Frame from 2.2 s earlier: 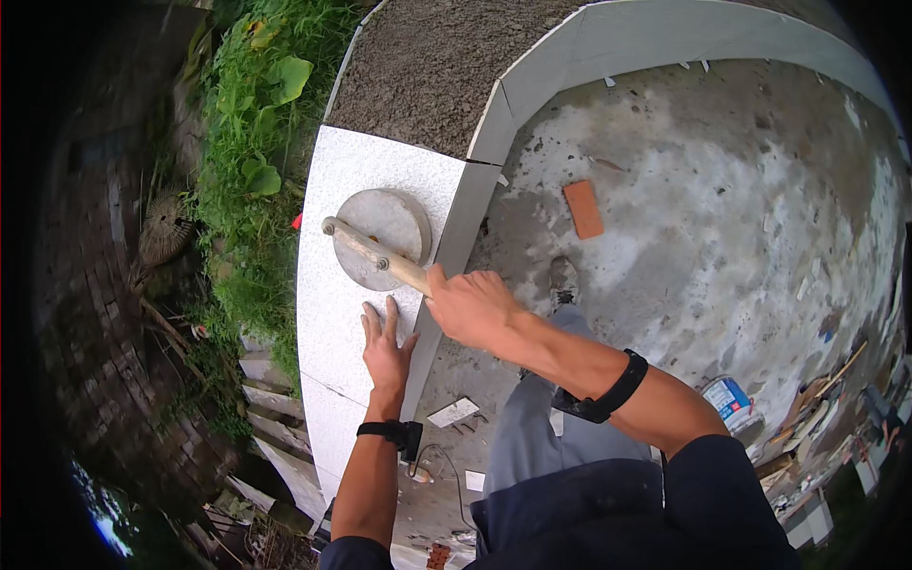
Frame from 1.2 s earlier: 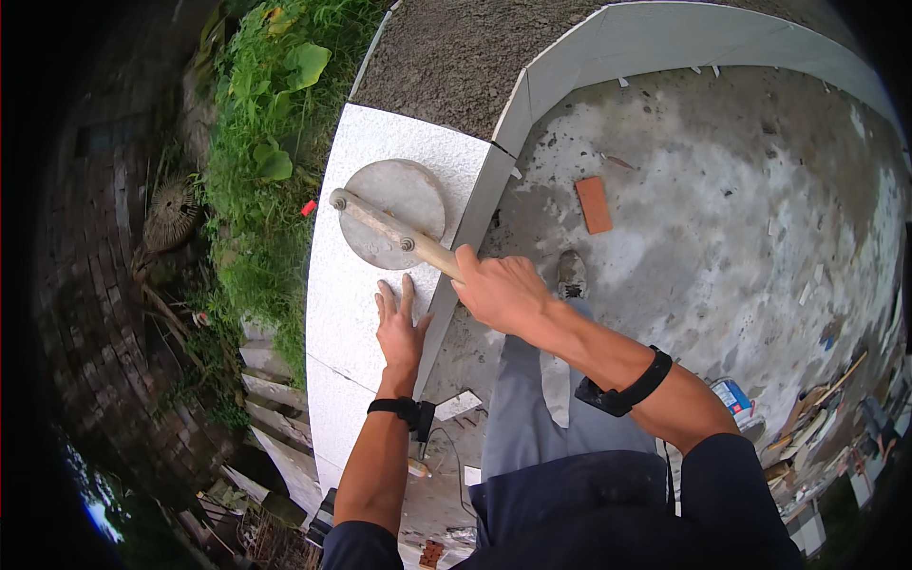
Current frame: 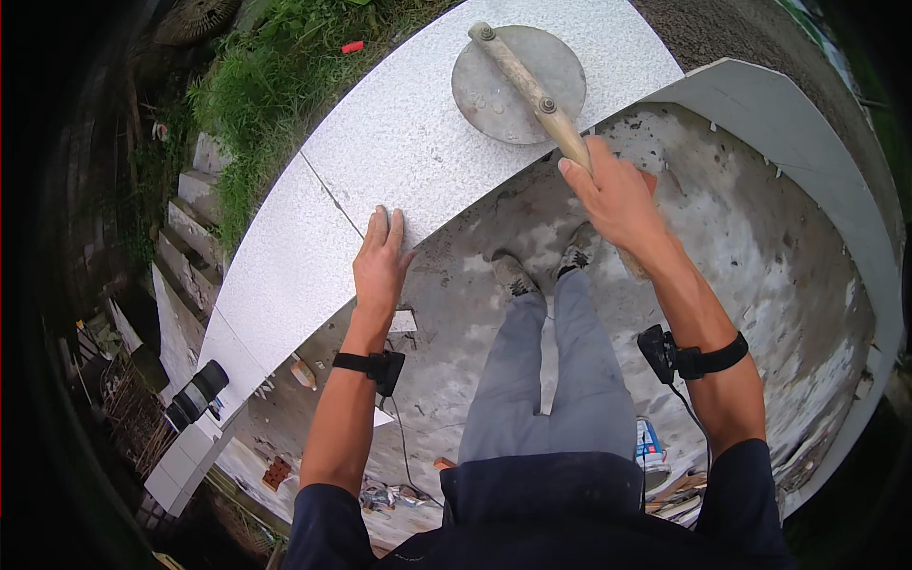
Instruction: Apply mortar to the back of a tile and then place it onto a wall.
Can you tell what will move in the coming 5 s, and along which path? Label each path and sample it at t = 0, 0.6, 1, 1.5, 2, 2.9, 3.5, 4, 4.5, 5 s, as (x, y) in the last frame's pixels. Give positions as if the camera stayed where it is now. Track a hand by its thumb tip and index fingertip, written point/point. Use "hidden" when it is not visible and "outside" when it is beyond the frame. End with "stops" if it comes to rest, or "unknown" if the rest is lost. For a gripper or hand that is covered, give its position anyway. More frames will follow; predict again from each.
round tile tamper with wooden handle: (526, 88) (449, 136) (519, 111) (572, 103) (575, 98) (563, 67) (565, 66) (564, 59) (569, 42) (483, 109)
left hand: (409, 254)/(398, 211) (418, 248)/(407, 207) (423, 189)/(398, 149) (469, 64)/(437, 41) (467, 70)/(437, 49) (474, 69)/(443, 47) (467, 70)/(437, 47) (472, 63)/(442, 43) (480, 48)/(448, 31) (389, 108)/(365, 91)
right hand: (569, 163)/(590, 167) (496, 193)/(520, 186) (571, 187)/(590, 182) (614, 153)/(628, 153) (607, 136)/(622, 132) (600, 99)/(612, 96) (601, 96)/(617, 102) (594, 89)/(608, 94) (602, 75)/(617, 89) (516, 154)/(534, 160)

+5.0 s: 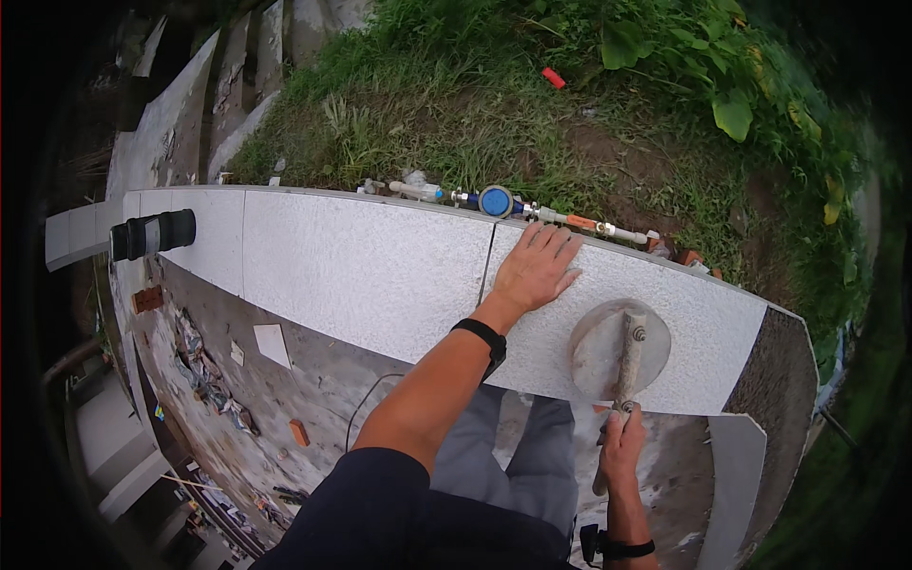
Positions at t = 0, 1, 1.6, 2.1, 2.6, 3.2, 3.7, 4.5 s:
round tile tamper with wooden handle: (624, 353) (604, 346) (610, 341) (605, 345) (588, 367) (580, 364) (582, 363) (679, 379)
left hand: (578, 272)/(579, 237) (579, 269)/(579, 237) (484, 338)/(502, 288) (480, 352)/(499, 304) unknown
right hand: (615, 411)/(616, 414) (597, 392)/(598, 400) (601, 403)/(603, 403) (599, 405)/(598, 403) (575, 420)/(582, 416) (575, 409)/(582, 409) (574, 429)/(580, 420) (635, 439)/(643, 427)

